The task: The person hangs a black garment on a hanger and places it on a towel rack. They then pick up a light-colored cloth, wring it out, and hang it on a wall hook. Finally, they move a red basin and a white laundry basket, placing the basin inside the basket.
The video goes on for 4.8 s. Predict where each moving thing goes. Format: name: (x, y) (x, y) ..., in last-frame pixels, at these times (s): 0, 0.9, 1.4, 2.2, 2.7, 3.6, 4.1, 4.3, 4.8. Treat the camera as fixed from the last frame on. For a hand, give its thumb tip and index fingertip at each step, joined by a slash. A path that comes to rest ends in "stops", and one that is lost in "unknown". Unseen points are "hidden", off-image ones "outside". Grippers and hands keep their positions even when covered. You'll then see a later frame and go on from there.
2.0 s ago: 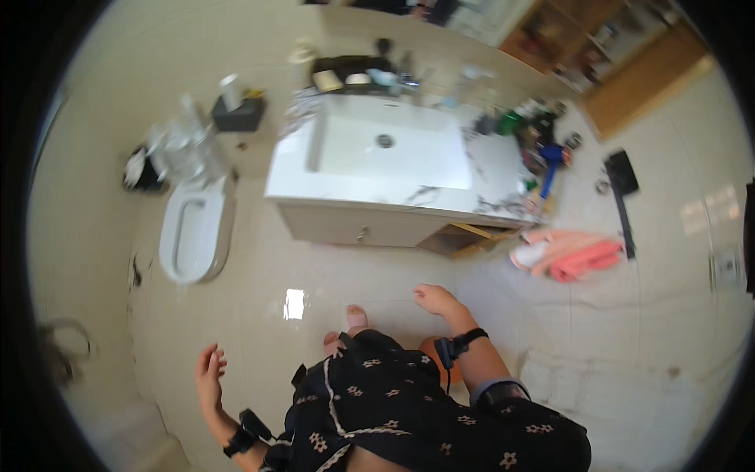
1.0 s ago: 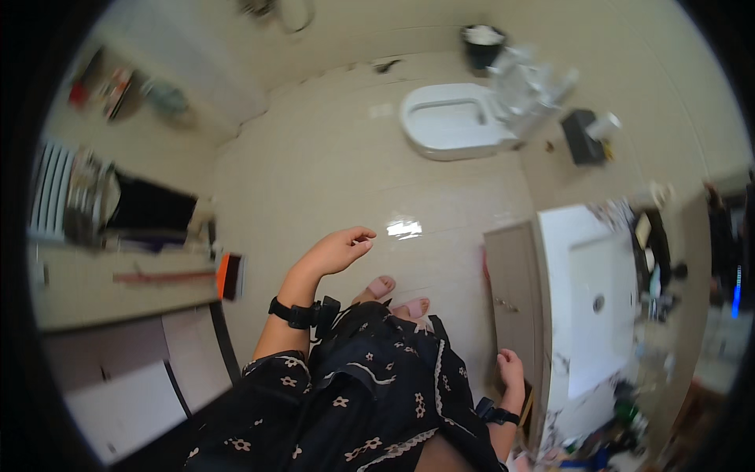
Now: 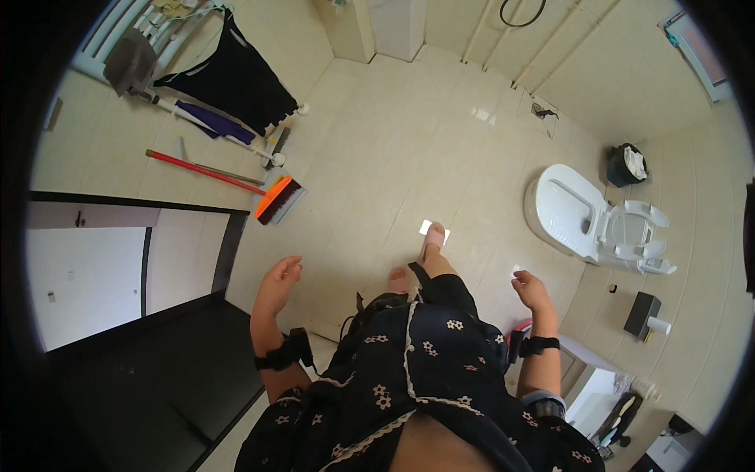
dark gray handheld sprayer with coiled hose: hidden hidden outside outside outside (505, 19) (500, 28) (503, 19) (487, 13)
left hand: (295, 267)/(298, 258) (309, 101)/(300, 95) outside outside outside outside outside outside outside
right hand: (514, 280)/(516, 274) (546, 110)/(546, 111) (554, 65)/(556, 68) outside outside (512, 17)/(505, 16) (503, 24)/(500, 23) (506, 14)/(504, 15) (487, 5)/(491, 9)

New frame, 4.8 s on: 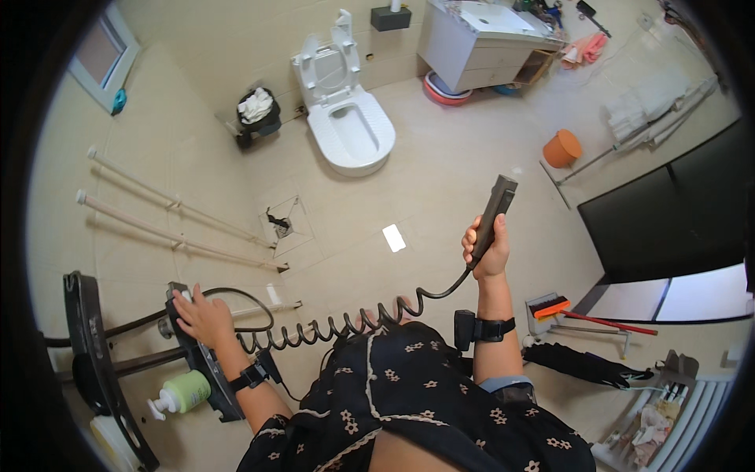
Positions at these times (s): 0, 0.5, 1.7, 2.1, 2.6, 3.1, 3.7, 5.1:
dark gray handheld sprayer with coiled hose: (491, 219) (581, 237) (593, 280) (603, 302) (595, 333) (587, 348) (574, 346) (587, 336)
left hand: (209, 305)/(192, 288) (227, 320)/(210, 293) (322, 298)/(314, 299) stops
right hand: (504, 215)/(479, 225) (594, 239)/(570, 235) (605, 283)/(584, 276) (615, 307)/(594, 299) (610, 336)/(590, 327) (601, 352)/(581, 344) (588, 347)/(568, 340) (602, 344)/(582, 329)

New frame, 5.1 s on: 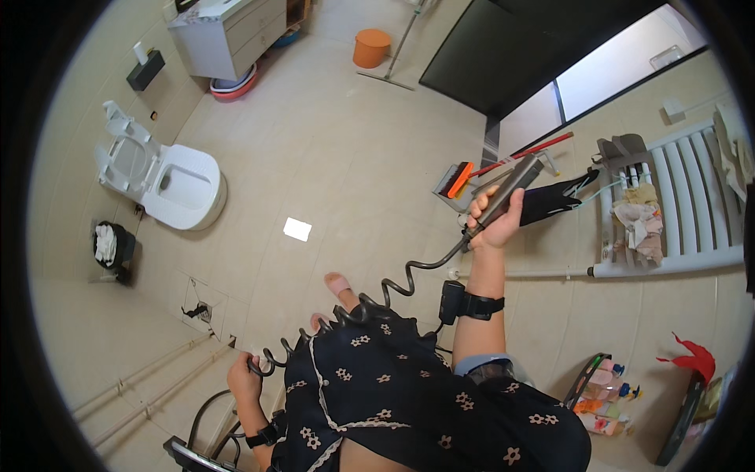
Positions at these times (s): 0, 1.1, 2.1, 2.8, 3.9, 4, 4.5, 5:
dark gray handheld sprayer with coiled hose: (505, 195) (459, 160) (393, 154) (338, 171) (338, 172) (336, 174) (425, 185) (479, 204)
left hand: (254, 358)/(249, 360) (248, 365)/(244, 368) (248, 367)/(244, 372) (249, 374)/(246, 380) (251, 375)/(247, 381) (251, 375)/(247, 381) (254, 367)/(250, 372) (259, 358)/(253, 362)
right hand: (525, 192)/(493, 192) (481, 156)/(445, 165) (405, 143)/(375, 170) (346, 157)/(324, 192) (340, 157)/(326, 193) (340, 158)/(327, 193) (440, 165)/(425, 186) (502, 193)/(481, 207)

